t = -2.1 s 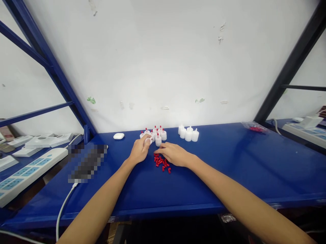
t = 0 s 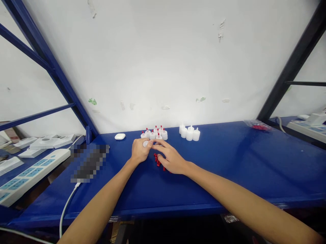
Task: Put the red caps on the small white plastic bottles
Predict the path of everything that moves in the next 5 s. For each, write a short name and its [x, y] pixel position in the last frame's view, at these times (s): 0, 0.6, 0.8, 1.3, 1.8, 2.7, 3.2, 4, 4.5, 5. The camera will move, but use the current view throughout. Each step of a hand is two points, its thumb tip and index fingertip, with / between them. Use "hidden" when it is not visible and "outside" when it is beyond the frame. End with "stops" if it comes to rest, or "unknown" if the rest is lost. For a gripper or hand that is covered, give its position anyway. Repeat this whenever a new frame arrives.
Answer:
small white plastic bottle: [146, 144] [161, 147] [157, 148] [156, 149] [153, 144] [153, 148] [152, 145] stops
small red cap: hidden hidden hidden hidden hidden [155, 146] hidden hidden hidden [153, 138]
left hand: [152, 140]/[146, 150] [146, 136]/[147, 149] [150, 138]/[150, 151] [155, 144]/[159, 150] [149, 140]/[151, 146] [153, 140]/[152, 154] [154, 141]/[150, 151] [151, 137]/[157, 141] [155, 142]/[153, 137] [154, 143]/[150, 139]
right hand: [160, 156]/[147, 149] [163, 149]/[157, 145] [163, 151]/[154, 146] [163, 154]/[157, 158] [165, 151]/[160, 152] [156, 149]/[155, 147] [162, 145]/[157, 143] [158, 152]/[147, 142] [160, 148]/[150, 137] [166, 150]/[162, 149]

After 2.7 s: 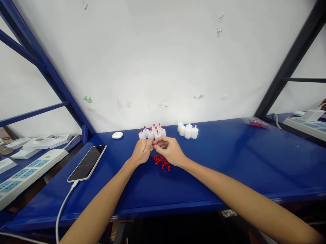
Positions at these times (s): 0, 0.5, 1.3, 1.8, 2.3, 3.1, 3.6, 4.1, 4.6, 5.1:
small white plastic bottle: [151, 146] [151, 143] [150, 142] [150, 142] [151, 141] [154, 148] [152, 146] [149, 143] [155, 151] [158, 151]
small red cap: [154, 144] hidden hidden hidden [151, 136] [159, 150] [155, 152] [147, 138] hidden hidden
left hand: [152, 138]/[150, 152] [152, 139]/[149, 149] [149, 135]/[156, 139] [153, 140]/[152, 135] [153, 141]/[149, 137] [157, 145]/[156, 142] [154, 147]/[155, 144] [146, 135]/[147, 137] [151, 140]/[152, 143] [157, 150]/[154, 149]
right hand: [155, 147]/[154, 145] [160, 143]/[155, 141] [156, 150]/[146, 140] [159, 146]/[148, 135] [165, 148]/[160, 148] [165, 148]/[163, 149] [165, 148]/[163, 150] [165, 143]/[162, 144] [158, 145]/[155, 144] [160, 145]/[156, 145]

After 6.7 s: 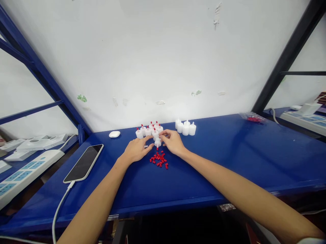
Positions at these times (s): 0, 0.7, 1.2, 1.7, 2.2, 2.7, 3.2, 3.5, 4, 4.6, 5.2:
small white plastic bottle: [158, 142] [157, 144] [159, 144] [158, 144] [157, 145] [156, 141] [152, 143] [150, 137] stops
small red cap: [157, 149] hidden hidden hidden hidden hidden [154, 138] [149, 133] hidden hidden [149, 133]
left hand: [153, 145]/[153, 138] [155, 148]/[156, 140] [157, 147]/[158, 140] [152, 146]/[153, 142] [153, 147]/[152, 146] [152, 142]/[152, 143] [152, 139]/[151, 134] [152, 139]/[147, 130] [151, 137]/[153, 134] [153, 142]/[155, 137] [149, 136]/[151, 129]
right hand: [160, 136]/[158, 136] [161, 137]/[158, 137] [161, 138]/[157, 138] [162, 137]/[159, 137] [161, 139]/[157, 138] [160, 137]/[159, 136] [157, 140]/[154, 140] [160, 139]/[157, 138] [152, 144]/[150, 143] [152, 147]/[150, 141] [154, 151]/[141, 148]

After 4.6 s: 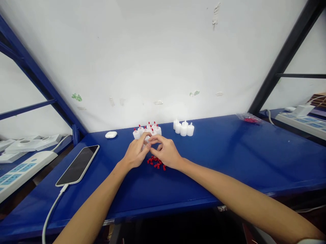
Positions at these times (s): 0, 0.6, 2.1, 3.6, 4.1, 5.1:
left hand: [150, 144]/[153, 138] [146, 137]/[149, 130] [147, 142]/[149, 143] [142, 141]/[145, 137] [147, 141]/[146, 137] [138, 143]/[141, 144]
right hand: [150, 149]/[148, 142] [151, 153]/[138, 150] [153, 138]/[148, 135] [151, 138]/[145, 135] [150, 138]/[145, 136] [174, 128]/[171, 127]

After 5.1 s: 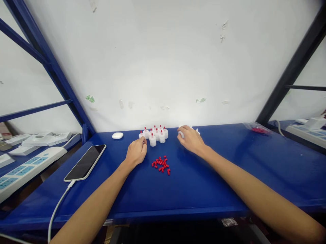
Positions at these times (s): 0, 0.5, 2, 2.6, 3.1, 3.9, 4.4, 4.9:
small white plastic bottle: hidden [139, 145] [149, 145] [155, 144] [141, 141] [150, 146] [153, 147] [156, 148]
left hand: [144, 144]/[147, 145] [141, 139]/[139, 136] [154, 142]/[158, 140] [156, 146]/[160, 144] [149, 139]/[147, 138] [155, 146]/[154, 148] [158, 146]/[157, 149] [158, 141]/[162, 140]
right hand: [180, 132]/[177, 131] [182, 133]/[180, 127] [166, 146]/[162, 145] [159, 148]/[157, 147] [166, 154]/[157, 155] [168, 152]/[163, 152] [169, 151]/[163, 152] [166, 154]/[152, 148]

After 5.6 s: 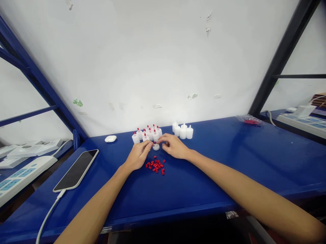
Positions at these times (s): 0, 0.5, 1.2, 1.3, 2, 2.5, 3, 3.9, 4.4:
left hand: [152, 143]/[154, 148] [152, 146]/[157, 145] [152, 148]/[159, 141] [151, 147]/[159, 141] [147, 145]/[147, 136] [145, 138]/[145, 136] [136, 137]/[140, 134] [148, 145]/[150, 147] [147, 144]/[149, 149]
right hand: [164, 145]/[157, 145] [162, 146]/[161, 147] [155, 154]/[155, 158] [155, 153]/[153, 156] [156, 152]/[151, 149] [153, 157]/[140, 152] [160, 144]/[151, 135] [165, 139]/[157, 133] [183, 129]/[182, 127]

